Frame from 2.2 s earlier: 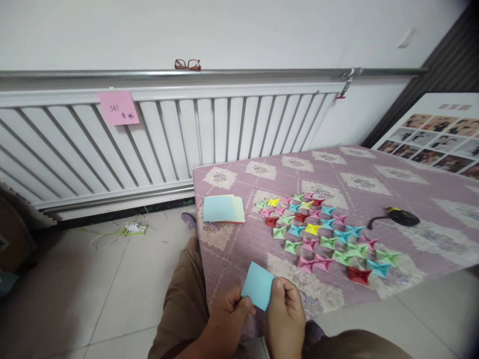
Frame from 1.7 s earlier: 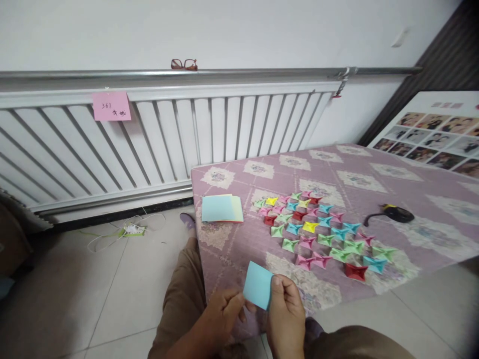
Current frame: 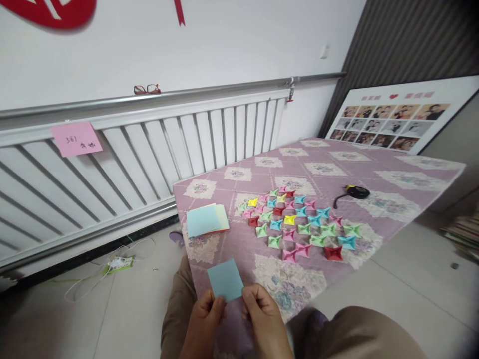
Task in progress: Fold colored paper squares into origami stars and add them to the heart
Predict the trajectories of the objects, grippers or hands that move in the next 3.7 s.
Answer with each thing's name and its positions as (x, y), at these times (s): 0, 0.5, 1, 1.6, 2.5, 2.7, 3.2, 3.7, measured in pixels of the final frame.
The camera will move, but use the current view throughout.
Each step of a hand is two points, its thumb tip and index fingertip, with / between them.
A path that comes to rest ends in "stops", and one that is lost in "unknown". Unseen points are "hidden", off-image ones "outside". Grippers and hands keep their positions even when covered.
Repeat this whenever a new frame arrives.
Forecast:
light blue folded paper square: (225, 280) (230, 287) (231, 280) (237, 286) (243, 308) (237, 302) (234, 323) (230, 321)
left hand: (224, 295)/(223, 311) (226, 300)/(223, 312) (244, 302)/(242, 306) (237, 314)/(242, 314) (231, 316)/(232, 319) (223, 295)/(221, 302) (226, 308)/(228, 311) (222, 303)/(221, 314)
right hand: (244, 286)/(244, 302) (240, 289)/(243, 301) (240, 289)/(240, 299) (262, 279)/(262, 292) (242, 293)/(243, 297) (244, 290)/(246, 301) (235, 306)/(233, 314) (244, 305)/(244, 314)

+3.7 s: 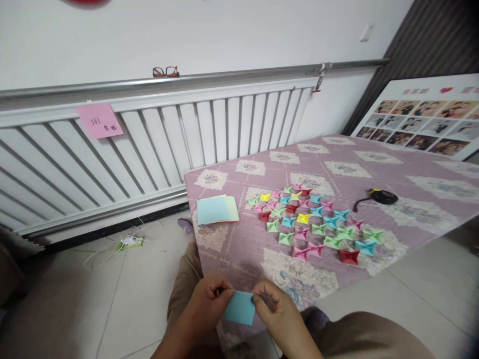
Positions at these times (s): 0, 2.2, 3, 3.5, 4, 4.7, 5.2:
light blue folded paper square: (239, 307) (255, 292) (254, 284) (254, 283) (245, 283) (251, 273) (252, 273)
left hand: (232, 290)/(231, 300) (235, 295)/(240, 288) (237, 292)/(241, 289) (238, 294)/(242, 290) (249, 304)/(248, 288) (223, 270)/(222, 260) (246, 290)/(252, 280)
right hand: (254, 295)/(254, 303) (263, 286)/(255, 273) (256, 294)/(253, 273) (254, 291)/(252, 276) (247, 295)/(249, 270) (261, 282)/(271, 262) (261, 281)/(270, 261)

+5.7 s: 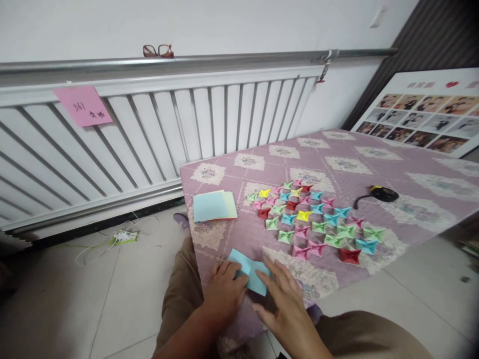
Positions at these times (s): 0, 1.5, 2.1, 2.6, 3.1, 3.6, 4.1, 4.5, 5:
light blue folded paper square: (250, 272) (253, 271) (258, 277) (259, 278) (260, 279) (259, 276) stops
left hand: (246, 288)/(249, 280) (233, 285)/(246, 271) (242, 291)/(248, 289) (244, 296)/(251, 293) (242, 292)/(251, 288) (235, 276)/(237, 278) (237, 271)/(234, 273) (239, 269)/(232, 271) (240, 268)/(232, 269)
right hand: (262, 298)/(255, 272) (272, 286)/(263, 283) (269, 294)/(264, 284) (260, 295)/(256, 290) (260, 296)/(255, 293) (260, 293)/(258, 296) (260, 286)/(262, 297) stops

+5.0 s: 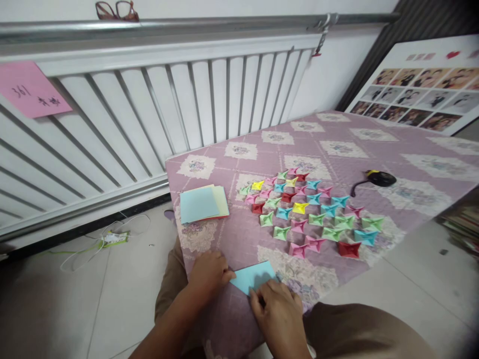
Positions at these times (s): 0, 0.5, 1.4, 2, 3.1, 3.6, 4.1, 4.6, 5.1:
light blue folded paper square: (252, 276) (253, 276) (256, 280) (258, 280) (256, 283) (255, 277) (254, 275) (244, 300) (238, 292)
left hand: (233, 272)/(225, 274) (233, 272)/(225, 272) (240, 289)/(245, 285) (227, 293)/(240, 292) (214, 282)/(225, 279) (214, 283)/(226, 278) (207, 280)/(214, 263) (242, 298)/(237, 274) (224, 287)/(229, 262)
right hand: (254, 289)/(258, 301) (255, 289)/(259, 301) (261, 295)/(256, 295) (249, 307)/(239, 289) (268, 323)/(261, 310) (246, 296)/(243, 290) (252, 292)/(251, 298) (262, 297)/(257, 301) (255, 296)/(250, 294)

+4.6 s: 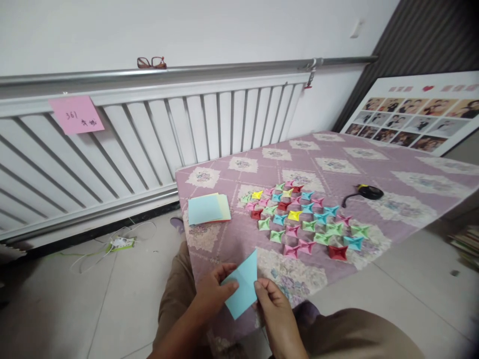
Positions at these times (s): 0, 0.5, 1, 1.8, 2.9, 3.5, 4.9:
light blue folded paper square: (242, 285) (237, 285) (235, 282) (238, 276) stops
left hand: (239, 282)/(236, 267) (225, 279)/(229, 259) (217, 276)/(227, 259) (221, 281)/(221, 283) (223, 274)/(218, 278) (223, 274)/(218, 276) (222, 295)/(229, 285)
right hand: (256, 281)/(252, 288) (252, 288)/(248, 286) (240, 308)/(236, 293) (245, 294)/(242, 298) (242, 283)/(246, 293) (243, 283)/(247, 292) (230, 307)/(228, 285)

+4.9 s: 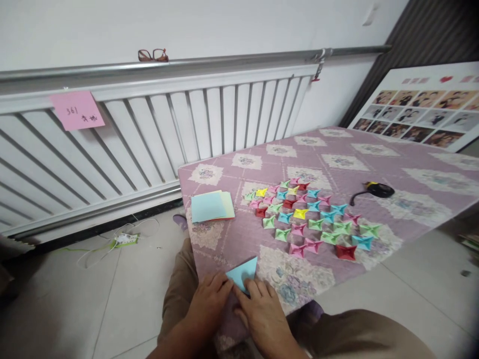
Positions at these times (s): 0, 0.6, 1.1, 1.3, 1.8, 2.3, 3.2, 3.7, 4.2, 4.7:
left hand: (226, 293)/(234, 283) (231, 302)/(241, 286) (232, 307)/(238, 288) (221, 298)/(227, 283) (233, 312)/(232, 282) (253, 336)/(246, 281) (251, 332)/(249, 287) (253, 332)/(249, 289) (235, 321)/(233, 283) (224, 311)/(221, 278)
right hand: (235, 306)/(232, 284) (255, 313)/(247, 297) (235, 312)/(230, 278) (237, 318)/(230, 280) (245, 321)/(231, 280) (246, 310)/(238, 276) (253, 274)/(253, 250) (251, 260)/(249, 253) (238, 278)/(239, 279) (244, 284)/(249, 286)

